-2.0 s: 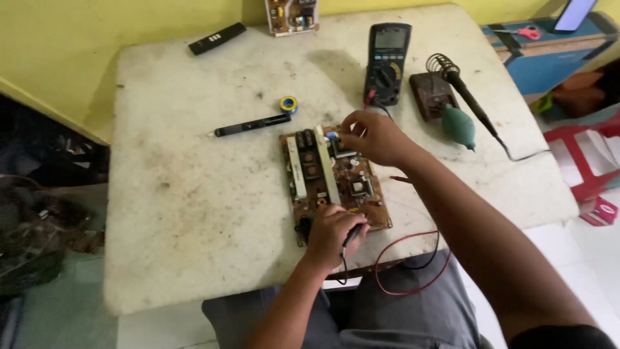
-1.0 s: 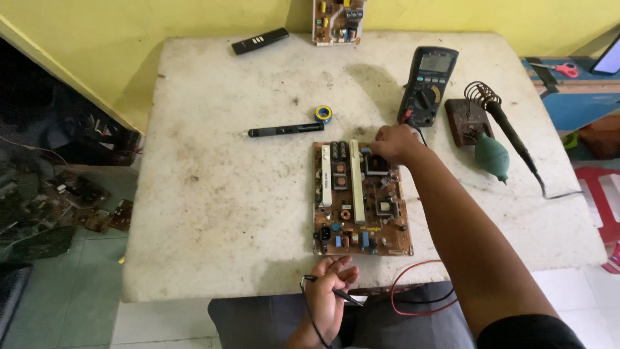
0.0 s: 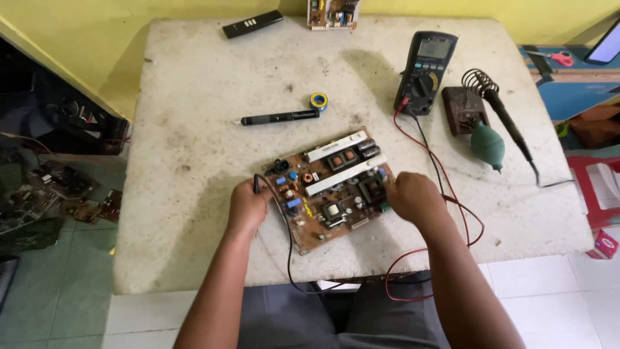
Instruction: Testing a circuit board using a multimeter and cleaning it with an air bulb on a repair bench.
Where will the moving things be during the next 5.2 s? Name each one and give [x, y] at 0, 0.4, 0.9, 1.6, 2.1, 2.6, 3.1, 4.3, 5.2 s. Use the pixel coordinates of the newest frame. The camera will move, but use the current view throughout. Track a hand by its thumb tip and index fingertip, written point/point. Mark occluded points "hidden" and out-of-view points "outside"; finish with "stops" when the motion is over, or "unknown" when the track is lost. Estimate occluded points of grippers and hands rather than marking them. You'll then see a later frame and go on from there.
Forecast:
black multimeter probe: [257, 185] [259, 170] [263, 235] [335, 246] [323, 251] [307, 249] stops
red multimeter probe: [448, 198] [448, 198] [448, 198] [453, 224] [431, 255] [367, 232] [368, 236] [369, 234] [376, 230]
left hand: [274, 186]/[272, 189] [270, 162]/[271, 163] [242, 244]/[264, 223] [351, 241]/[349, 233] [340, 242]/[340, 239] [322, 241]/[322, 235] [319, 238]/[320, 240] stops
right hand: [386, 184]/[397, 197] [393, 214]/[392, 215] [417, 206]/[446, 181] [438, 225]/[439, 219] [403, 251]/[407, 256] [364, 243]/[370, 245] [359, 240]/[365, 244] stops

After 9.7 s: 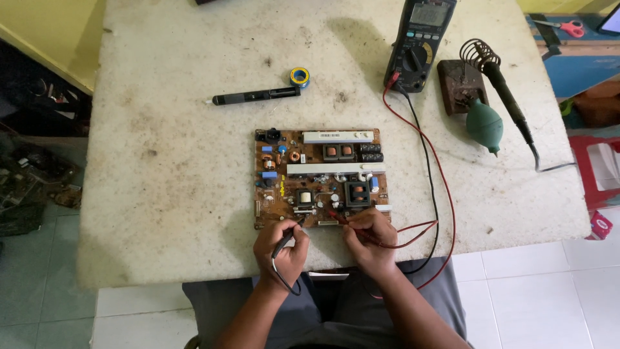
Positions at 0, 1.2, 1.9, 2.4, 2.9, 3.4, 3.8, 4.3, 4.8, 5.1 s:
black multimeter probe: [285, 238] [303, 236] [303, 238] stops
red multimeter probe: [355, 228] [359, 233] [367, 241] [365, 239] stops
left hand: [297, 228]/[297, 225] [318, 227]/[315, 220] [318, 228]/[314, 220] [318, 228]/[314, 220] [318, 228]/[315, 220] [318, 228]/[314, 218] [318, 228]/[314, 219] [318, 228]/[315, 219] [318, 230]/[314, 221] [319, 229]/[317, 225]
right hand: [346, 225]/[353, 230] [358, 231]/[365, 241] [363, 237]/[368, 245] stops

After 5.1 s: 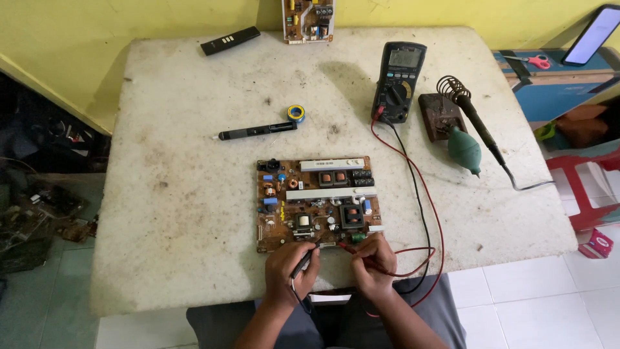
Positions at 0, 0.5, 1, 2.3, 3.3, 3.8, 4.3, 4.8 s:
right hand: [359, 253]/[362, 260] [363, 256]/[366, 265] [367, 262]/[371, 273] [366, 261]/[367, 269] stops

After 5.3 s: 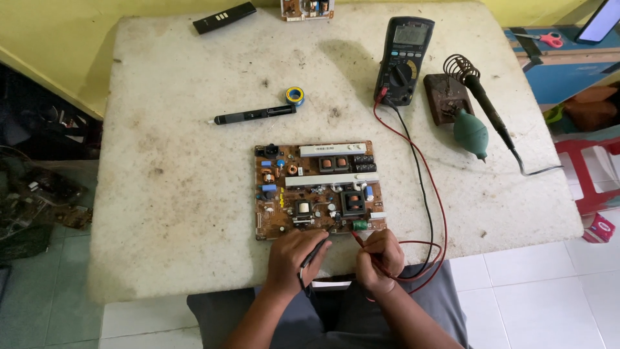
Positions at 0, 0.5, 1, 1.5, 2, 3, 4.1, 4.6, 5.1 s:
red multimeter probe: [367, 249] [367, 250] [397, 243] [397, 245] [397, 245] [395, 245] [396, 246] [417, 204] [409, 207]
right hand: [368, 248]/[369, 256] [367, 248]/[369, 257] [396, 244]/[393, 248] [395, 248]/[393, 250] [393, 245]/[393, 249] [391, 243]/[391, 250] [393, 245]/[391, 250] [411, 206]/[413, 206] [403, 205]/[405, 207]

